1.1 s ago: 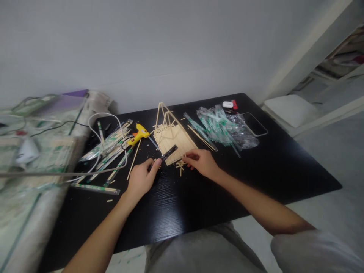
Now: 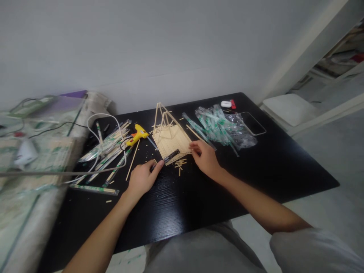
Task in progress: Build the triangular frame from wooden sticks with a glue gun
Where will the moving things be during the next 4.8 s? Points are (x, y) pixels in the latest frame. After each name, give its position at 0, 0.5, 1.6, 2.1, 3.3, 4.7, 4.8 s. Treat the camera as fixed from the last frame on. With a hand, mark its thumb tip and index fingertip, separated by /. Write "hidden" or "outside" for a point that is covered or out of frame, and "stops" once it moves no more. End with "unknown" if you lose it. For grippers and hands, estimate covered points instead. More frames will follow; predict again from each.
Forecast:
left hand: (162, 162)/(156, 173) (160, 163)/(153, 169) (171, 170)/(159, 172) (167, 166)/(158, 172) (165, 168)/(159, 167) (165, 171)/(162, 169) (165, 171)/(163, 169)
right hand: (191, 150)/(188, 147) (181, 156)/(181, 153) (175, 168)/(176, 170) (176, 164)/(176, 165) stops

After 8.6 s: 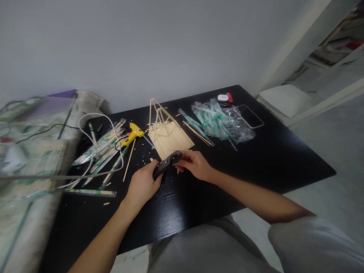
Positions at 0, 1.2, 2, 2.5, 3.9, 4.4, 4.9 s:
right hand: (174, 162)/(176, 164) (175, 162)/(176, 167) (174, 162)/(176, 166) (174, 162)/(176, 165) (176, 159)/(175, 154) (174, 164)/(174, 155) (173, 170)/(174, 157)

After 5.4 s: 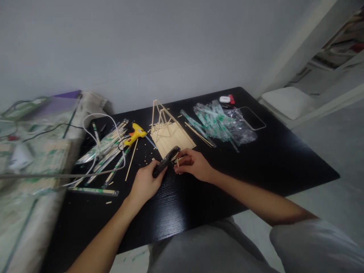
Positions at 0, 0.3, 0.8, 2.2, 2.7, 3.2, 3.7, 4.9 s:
right hand: (175, 171)/(177, 159) (175, 165)/(175, 157) (178, 159)/(177, 158) stops

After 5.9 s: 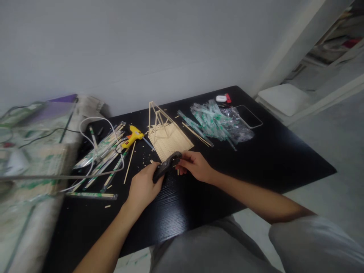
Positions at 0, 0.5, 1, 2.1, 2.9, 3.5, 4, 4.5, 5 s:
black cutting pliers: (168, 164) (168, 164) (168, 164) (168, 165) (161, 160) (155, 157) (159, 159) (162, 160) (153, 157)
short wooden stick piece: hidden hidden hidden hidden (173, 161) (175, 162) (172, 174) (169, 173) (168, 171)
left hand: (161, 173)/(162, 170) (161, 173)/(161, 173) (161, 172)/(162, 169) (162, 173)/(163, 165) (163, 168)/(160, 173) (162, 166)/(162, 170) (170, 171)/(168, 171) (172, 174)/(169, 177) (166, 168)/(165, 175)
right hand: (175, 161)/(177, 166) (175, 161)/(176, 167) (175, 161)/(176, 168) (175, 161)/(176, 168) (175, 162)/(171, 162) (173, 169)/(171, 159) (171, 183)/(169, 170) (169, 183)/(169, 174) (171, 172)/(173, 171)

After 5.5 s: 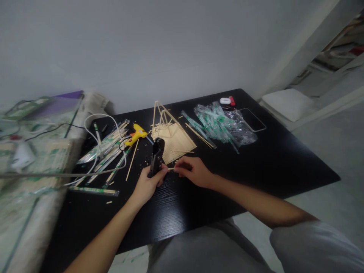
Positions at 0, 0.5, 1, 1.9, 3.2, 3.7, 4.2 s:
black cutting pliers: (156, 156) (161, 158) (163, 160) (161, 159) (168, 164) (162, 160) (161, 159)
short wooden stick piece: (171, 168) (172, 172) (172, 173) (170, 171) (172, 173) (177, 162) (179, 162)
right hand: (173, 170)/(175, 169) (173, 175)/(174, 174) (172, 177)/(174, 176) (173, 175)/(174, 174) (172, 176)/(173, 176) (177, 165)/(174, 158) (181, 164)/(179, 161)

